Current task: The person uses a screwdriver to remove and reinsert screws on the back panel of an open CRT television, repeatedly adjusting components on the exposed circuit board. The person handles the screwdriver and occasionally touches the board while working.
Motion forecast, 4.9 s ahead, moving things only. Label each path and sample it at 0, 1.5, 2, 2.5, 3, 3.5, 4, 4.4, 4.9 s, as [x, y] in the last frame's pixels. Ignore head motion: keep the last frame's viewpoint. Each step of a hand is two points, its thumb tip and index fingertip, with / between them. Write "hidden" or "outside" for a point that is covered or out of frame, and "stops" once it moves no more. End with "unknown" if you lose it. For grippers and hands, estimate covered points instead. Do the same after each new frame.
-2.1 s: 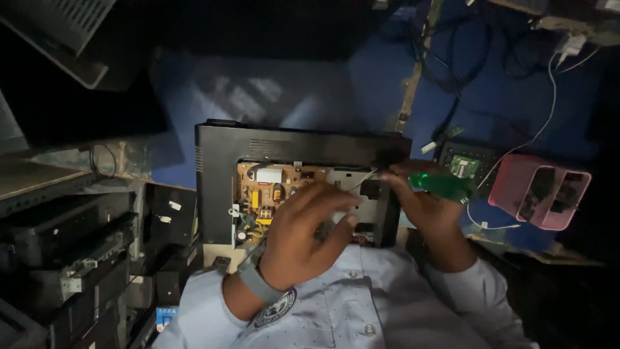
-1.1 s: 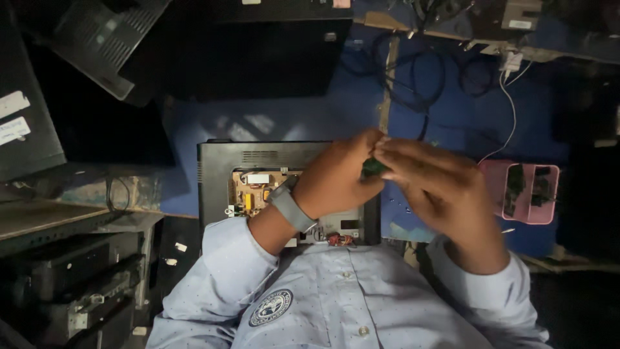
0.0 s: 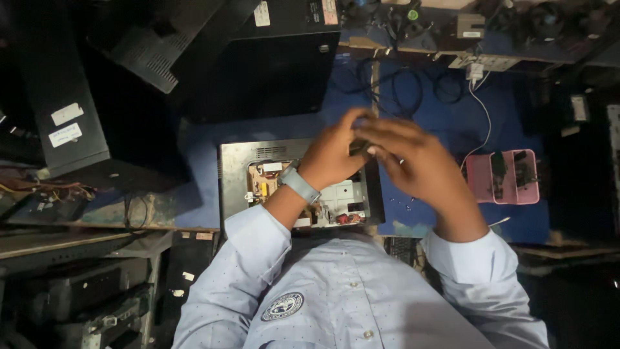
green-handled screwdriver: [360, 147] hidden [376, 145] [369, 143] [372, 142] [368, 146] [387, 147] [377, 141] [379, 145]
left hand: [373, 152]/[370, 123] [364, 147]/[378, 110] [370, 154]/[377, 109] [364, 150]/[372, 119] [372, 156]/[384, 104] [373, 156]/[385, 107] [378, 154]/[381, 127] [372, 153]/[388, 100] [373, 159]/[389, 99]
right hand: [367, 156]/[364, 129] [375, 149]/[399, 135] [366, 156]/[377, 130] [353, 149]/[383, 134] [370, 150]/[380, 125] [372, 157]/[375, 129] [363, 142]/[390, 139] [380, 149]/[382, 124] [375, 161]/[383, 134]

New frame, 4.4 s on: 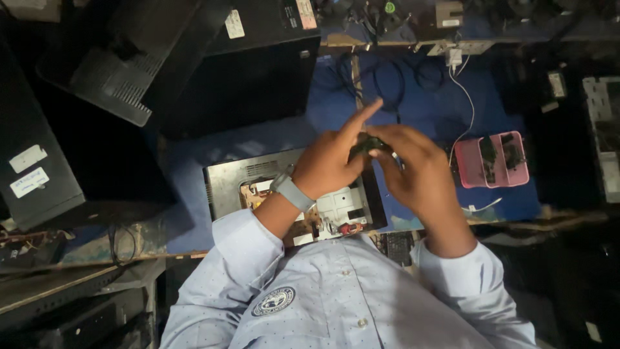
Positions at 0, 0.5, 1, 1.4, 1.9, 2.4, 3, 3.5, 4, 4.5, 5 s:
green-handled screwdriver: [370, 145] [373, 150] [384, 154] [371, 168] [386, 151] [378, 153] [372, 161] [376, 150] [375, 149] [456, 168] [455, 188]
left hand: [366, 158]/[376, 103] [368, 164]/[377, 102] [371, 166]/[372, 142] [379, 176]/[383, 116] [374, 166]/[370, 147] [374, 166]/[370, 157] [372, 167]/[371, 154] [322, 100]/[325, 89] [324, 102]/[326, 91] [339, 143]/[337, 139] [343, 171]/[339, 170]
right hand: [374, 154]/[374, 128] [370, 166]/[376, 139] [362, 154]/[387, 142] [376, 179]/[366, 154] [365, 149]/[391, 138] [373, 163]/[380, 139] [384, 175]/[374, 146] [380, 169]/[386, 149] [377, 163]/[382, 139] [473, 174]/[497, 161] [472, 192]/[494, 183]

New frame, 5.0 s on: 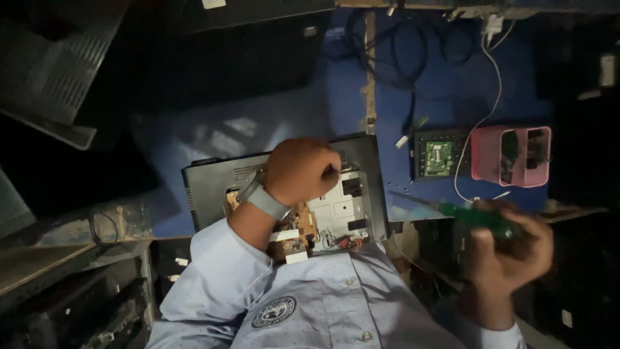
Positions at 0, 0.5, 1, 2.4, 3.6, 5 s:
green-handled screwdriver: [460, 213] [392, 195] hidden hidden hidden hidden
left hand: [337, 177]/[333, 175] [326, 168]/[316, 165] [224, 234]/[216, 219] [217, 235]/[209, 214] [218, 230]/[215, 216] [221, 241]/[214, 220]
right hand: [479, 223]/[506, 215] [401, 203]/[408, 205] [362, 189]/[367, 182] [331, 191]/[329, 182] [328, 193]/[326, 169] [339, 191]/[330, 171]

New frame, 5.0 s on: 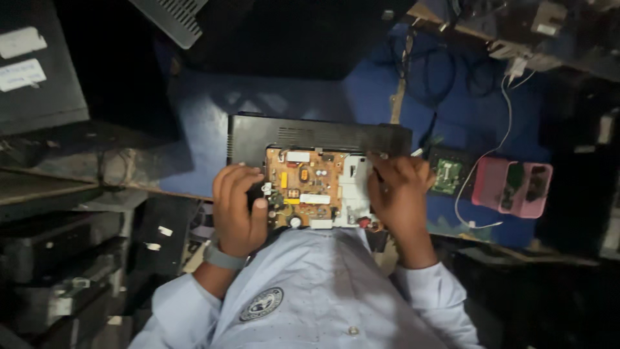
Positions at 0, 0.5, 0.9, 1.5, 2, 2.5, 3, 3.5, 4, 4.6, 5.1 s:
green-handled screwdriver: hidden hidden hidden hidden hidden [394, 181] [409, 202] [399, 187] [415, 186] [398, 253] [390, 251]
left hand: [264, 196]/[259, 175] [266, 196]/[261, 176] [269, 195]/[265, 173] [264, 199]/[259, 179] [250, 189]/[249, 175] [247, 183]/[243, 171] [243, 178]/[241, 168] [233, 172]/[233, 163] [234, 176]/[232, 163] [377, 253]/[380, 243] [357, 240]/[360, 239]
right hand: [373, 178]/[370, 158] [375, 175]/[375, 154] [377, 176]/[374, 154] [450, 190]/[453, 184] [382, 202]/[394, 194] [388, 188]/[397, 182] [404, 201]/[408, 196] [397, 189]/[399, 182] [412, 189]/[413, 179] [388, 253]/[391, 245] [376, 256]/[379, 241]

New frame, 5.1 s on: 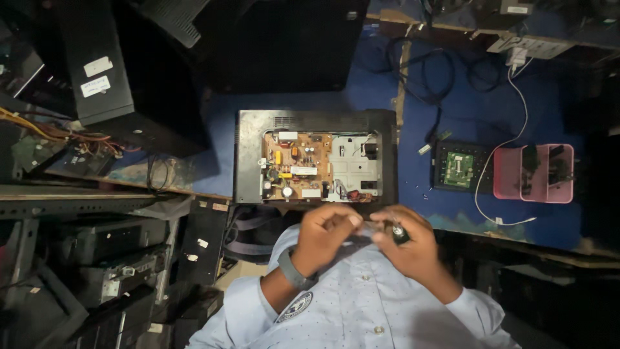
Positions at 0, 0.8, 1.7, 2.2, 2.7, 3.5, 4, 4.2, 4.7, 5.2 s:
green-handled screwdriver: [387, 228] [374, 228] [372, 218] [380, 210] [383, 165] [372, 154] [369, 154] [366, 152] [349, 142] [344, 140]
left hand: [355, 219]/[359, 218] [329, 200]/[336, 196] [324, 187]/[329, 182] [321, 178]/[329, 170] [278, 173]/[270, 161] stops
right hand: [374, 234]/[376, 220] [375, 234]/[371, 221] [373, 232]/[373, 211] [376, 221]/[376, 199] [394, 176]/[390, 165] [391, 163]/[381, 153] [389, 160]/[379, 151] [381, 159]/[376, 150] [374, 150]/[363, 142] [367, 142]/[359, 131]

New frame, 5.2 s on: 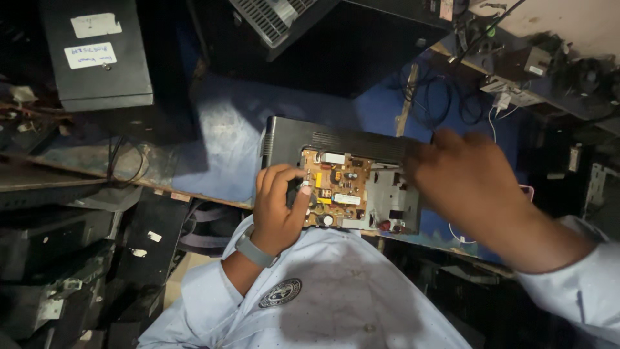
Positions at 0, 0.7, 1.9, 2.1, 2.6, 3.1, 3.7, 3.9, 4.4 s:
green-handled screwdriver: [399, 171] [406, 170] [425, 156] [427, 153] [424, 154] [425, 156] [426, 159] [431, 161] [441, 170]
left hand: [307, 188]/[302, 173] [352, 184]/[351, 158] [407, 174]/[416, 149] [399, 166]/[414, 134] [408, 171]/[409, 143] [408, 173]/[421, 142] [405, 171]/[433, 121] [411, 176]/[423, 154] [419, 174]/[445, 125]
right hand: [428, 179]/[419, 165] [421, 147]/[436, 140] [406, 164]/[435, 147] [402, 160]/[435, 141] [402, 150]/[438, 144] [414, 166]/[438, 149] [423, 171]/[441, 144] [412, 158]/[454, 158] [431, 180]/[452, 151]

